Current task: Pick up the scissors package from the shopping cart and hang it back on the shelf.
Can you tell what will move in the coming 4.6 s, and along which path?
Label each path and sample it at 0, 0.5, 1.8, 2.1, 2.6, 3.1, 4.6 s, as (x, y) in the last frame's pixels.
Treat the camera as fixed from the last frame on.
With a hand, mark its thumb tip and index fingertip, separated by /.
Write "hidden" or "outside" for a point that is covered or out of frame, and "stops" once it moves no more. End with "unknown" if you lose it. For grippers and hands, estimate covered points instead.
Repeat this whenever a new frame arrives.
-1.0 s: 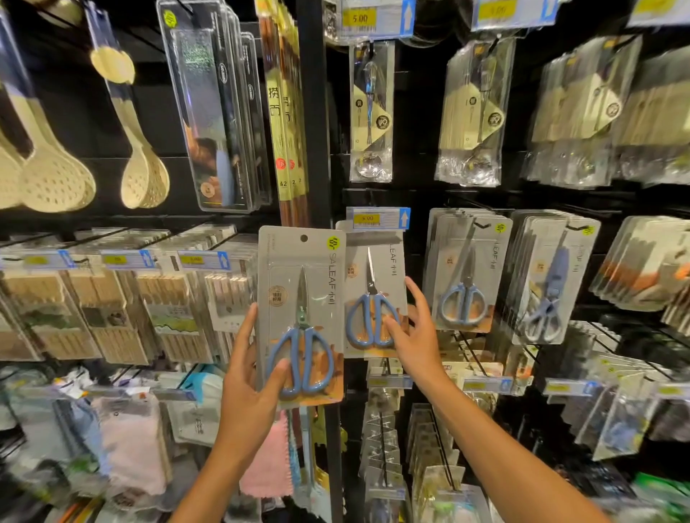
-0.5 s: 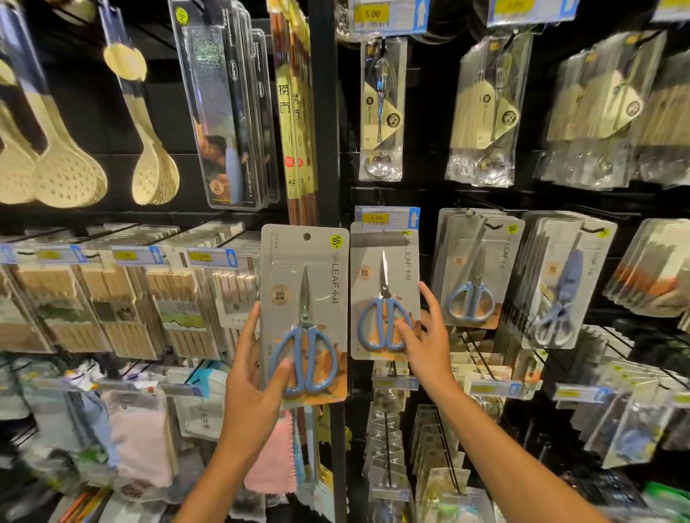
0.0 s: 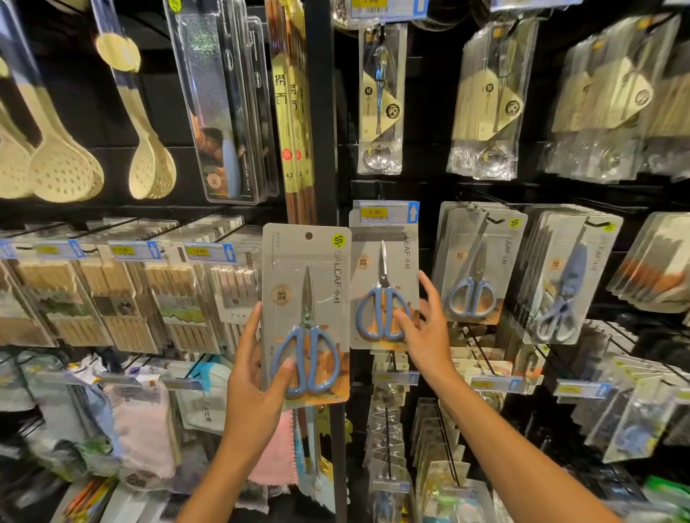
blue-handled scissors package: (307, 315) (310, 300) (333, 258) (389, 285) (392, 305) (385, 276) (382, 259)
blue-handled scissors package: (385, 280) (384, 272) (388, 237) hidden hidden hidden hidden
left hand: (292, 358)/(261, 306) (296, 342)/(263, 291) (318, 302)/(282, 251) (370, 322)/(345, 268) (383, 337)/(355, 287) (378, 306)/(348, 259) (390, 288)/(361, 247)
right hand: (397, 311)/(420, 271) (397, 299)/(417, 265) (377, 306)/(392, 262) (397, 337)/(429, 278) (402, 338)/(427, 289) (394, 306)/(420, 258) (384, 297)/(415, 247)

